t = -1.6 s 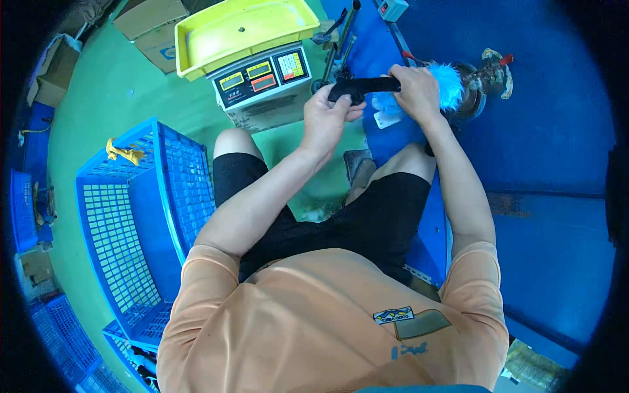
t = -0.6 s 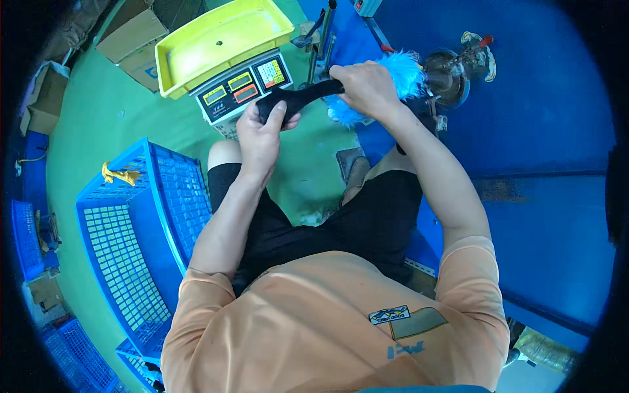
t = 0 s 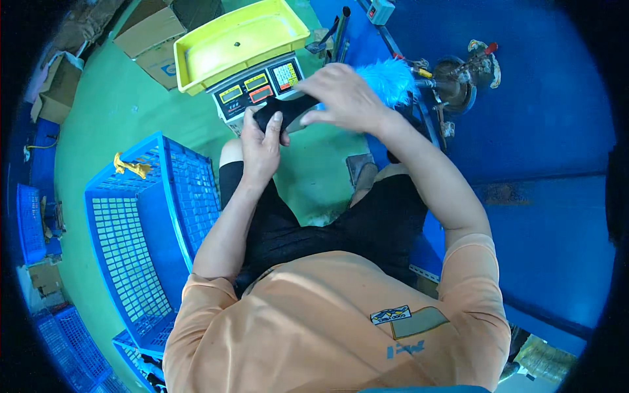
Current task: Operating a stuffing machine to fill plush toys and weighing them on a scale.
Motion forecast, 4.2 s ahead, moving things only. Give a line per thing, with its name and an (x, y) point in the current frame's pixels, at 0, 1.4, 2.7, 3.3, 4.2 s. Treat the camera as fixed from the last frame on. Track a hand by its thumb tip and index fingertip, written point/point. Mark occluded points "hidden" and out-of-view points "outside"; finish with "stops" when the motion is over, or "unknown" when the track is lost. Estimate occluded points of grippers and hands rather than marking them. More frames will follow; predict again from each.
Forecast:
blue furry plush toy with black limbs: (369, 90) (362, 100) (396, 92) (399, 94) (347, 100)
left hand: (277, 115)/(272, 109) (264, 119)/(268, 112) (370, 122)/(362, 109) (330, 83)/(330, 88) (270, 122)/(272, 111)
right hand: (301, 102)/(303, 90) (369, 129)/(364, 119) (378, 91)/(372, 75) (376, 90)/(377, 76) (299, 91)/(318, 84)

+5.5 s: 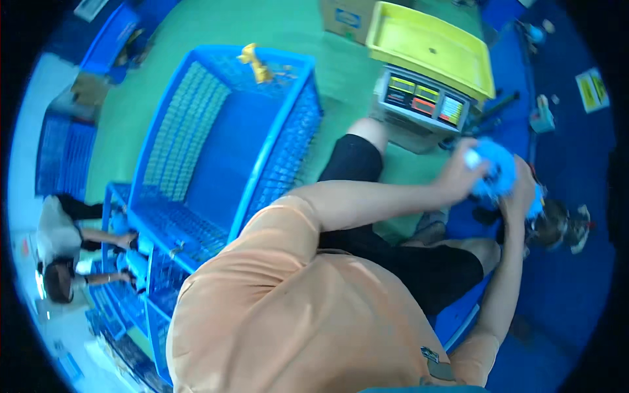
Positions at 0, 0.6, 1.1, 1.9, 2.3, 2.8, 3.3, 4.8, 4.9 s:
blue furry plush toy with black limbs: (501, 179) (493, 167) (494, 169) (496, 165) (500, 173) (505, 176) (506, 182) (484, 166) (506, 183)
left hand: (480, 164)/(475, 148) (473, 137)/(474, 133) (468, 145)/(468, 140) (481, 146)/(480, 117) (490, 157)/(488, 132) (477, 169)/(478, 140) (474, 163)/(475, 144) (462, 153)/(456, 133) (478, 171)/(470, 153)
right hand: (500, 174)/(510, 156) (495, 167)/(502, 163) (494, 166)/(502, 162) (493, 162)/(503, 162) (522, 153)/(518, 164) (526, 158)/(522, 170) (523, 160)/(520, 168) (509, 147)/(506, 157) (530, 163)/(525, 171)

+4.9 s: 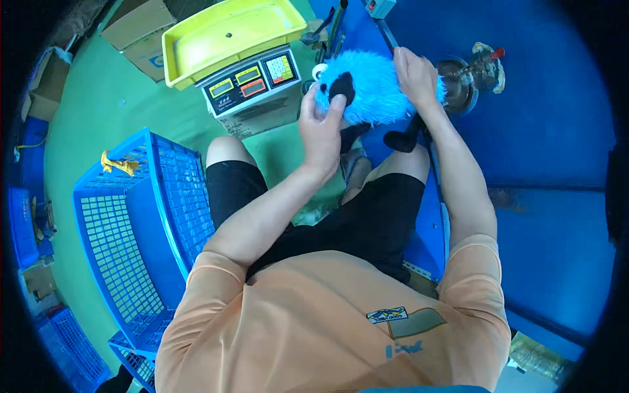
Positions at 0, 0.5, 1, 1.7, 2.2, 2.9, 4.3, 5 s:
blue furry plush toy with black limbs: (374, 88) (365, 86) (342, 87) (315, 88) (333, 84) (303, 85) (196, 13) (221, 36)
left hand: (331, 104)/(317, 93) (330, 102)/(312, 89) (302, 97)/(279, 82) (326, 101)/(311, 88) (350, 104)/(335, 89) (319, 101)/(309, 92) (176, 20)/(186, 26) (246, 109)/(250, 112)
right hand: (386, 51)/(390, 61) (380, 49)/(386, 59) (355, 48)/(365, 60) (333, 56)/(345, 62) (365, 59)/(375, 65) (343, 59)/(355, 66) (355, 51)/(365, 62) (353, 52)/(365, 64)

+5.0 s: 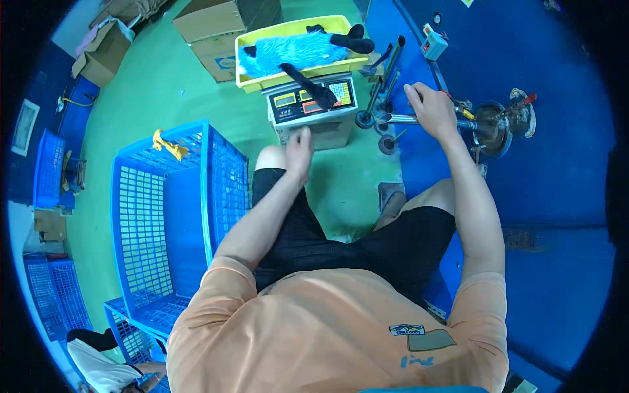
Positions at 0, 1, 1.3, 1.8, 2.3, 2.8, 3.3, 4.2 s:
blue furry plush toy with black limbs: (293, 52) (293, 52) (292, 53) (274, 55) (302, 128) (385, 115) (395, 114) (157, 192)
left hand: (304, 124)/(307, 128) (271, 79)/(274, 86) (298, 71)/(304, 82) (288, 108)/(295, 118) (286, 137)/(301, 143) (392, 129)/(393, 139) (413, 131)/(413, 145) (149, 204)/(166, 206)
right hand: (408, 89)/(417, 101) (411, 91)/(420, 105) (409, 90)/(418, 102) (372, 57)/(361, 62) (344, 130)/(349, 115) (460, 90)/(466, 82) (433, 89)/(439, 101) (407, 91)/(405, 82)

